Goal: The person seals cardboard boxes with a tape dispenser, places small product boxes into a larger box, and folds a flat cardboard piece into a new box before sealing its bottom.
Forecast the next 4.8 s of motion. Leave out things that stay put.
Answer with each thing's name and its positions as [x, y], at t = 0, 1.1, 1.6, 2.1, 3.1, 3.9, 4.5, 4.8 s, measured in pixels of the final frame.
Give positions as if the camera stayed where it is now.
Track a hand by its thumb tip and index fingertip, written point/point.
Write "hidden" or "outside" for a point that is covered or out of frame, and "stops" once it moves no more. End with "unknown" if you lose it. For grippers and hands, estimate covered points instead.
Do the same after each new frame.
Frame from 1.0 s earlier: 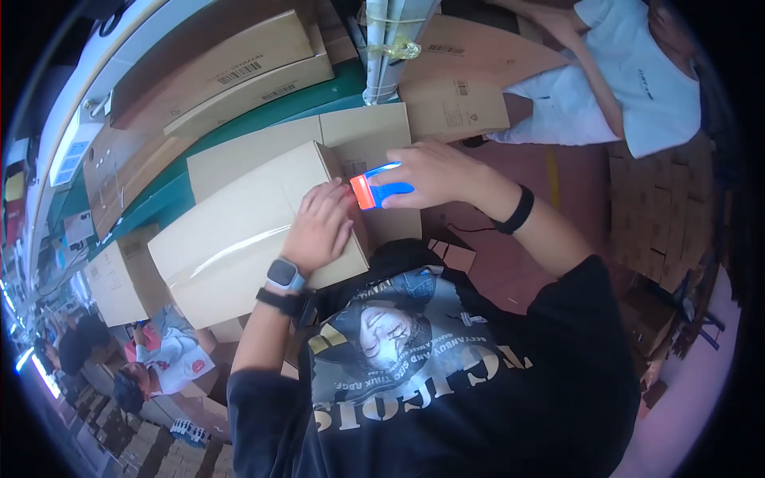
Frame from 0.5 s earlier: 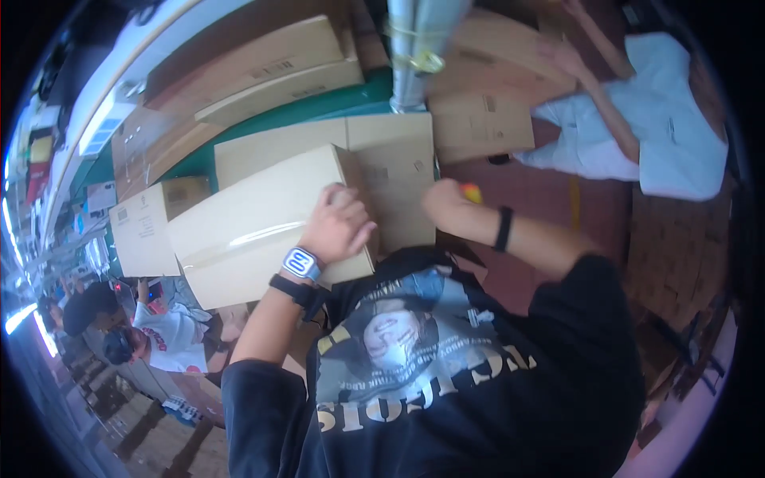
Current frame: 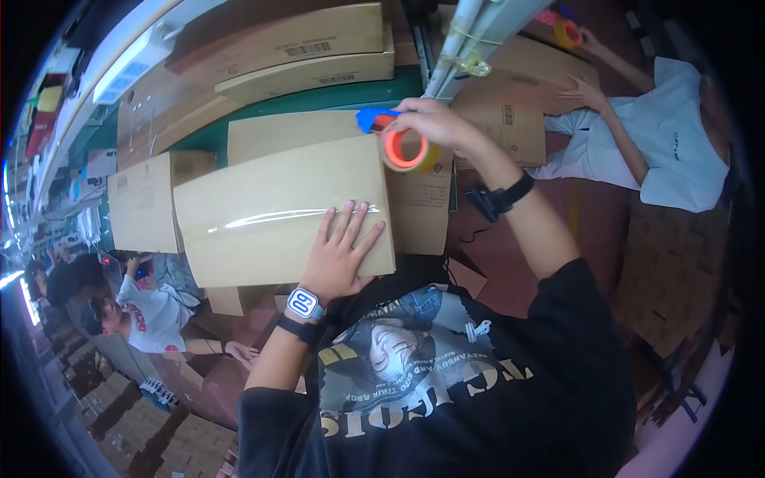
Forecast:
large brown cardboard box: [285, 213] [301, 217] [297, 212] [257, 203] [355, 217] [357, 222] [333, 209] [316, 267]
blue and orange tape dispenser: [400, 140] hidden [399, 122] [345, 297] [483, 144] [468, 303] [448, 330] [474, 320]
left hand: [373, 275]/[380, 220] [405, 255]/[406, 238] [331, 293]/[341, 291] [216, 227]/[219, 230] [377, 206]/[349, 161] [456, 274]/[469, 258] [449, 263]/[459, 256] [406, 336]/[406, 326]
right hand: [403, 117]/[397, 118] [391, 313]/[397, 305] [414, 129]/[415, 89] [355, 296]/[332, 266] [473, 130]/[468, 126] [464, 306]/[478, 287] [444, 326]/[457, 313] [477, 319]/[484, 304]

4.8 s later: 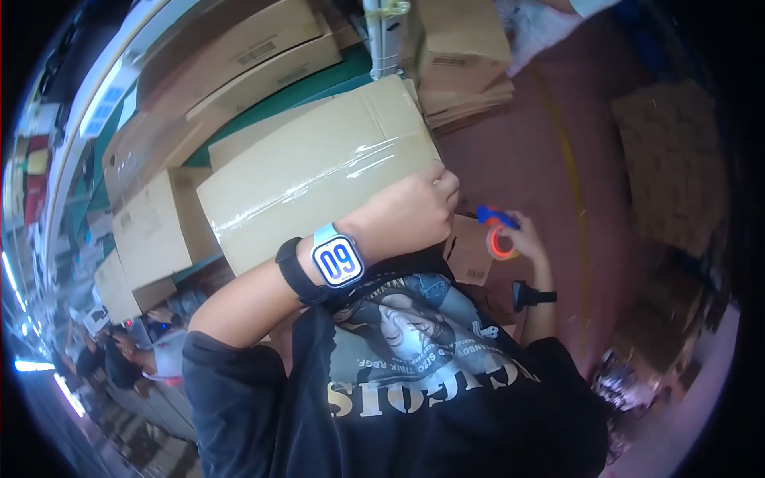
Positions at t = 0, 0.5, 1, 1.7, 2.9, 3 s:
large brown cardboard box: [320, 179] [324, 220] [345, 200] [430, 306] [334, 241] [327, 245]
blue and orange tape dispenser: [500, 233] [435, 91] [413, 88] [627, 332] [489, 189] [484, 190]
left hand: [433, 215]/[429, 207] [291, 247]/[272, 236] [236, 282]/[248, 265] [221, 292]/[223, 264] [276, 345]/[268, 336] [274, 353]/[265, 345]
right hand: [502, 230]/[502, 215] [450, 98]/[434, 92] [412, 88]/[397, 82] [622, 347]/[623, 315] [502, 196]/[475, 191] [495, 196]/[466, 191]

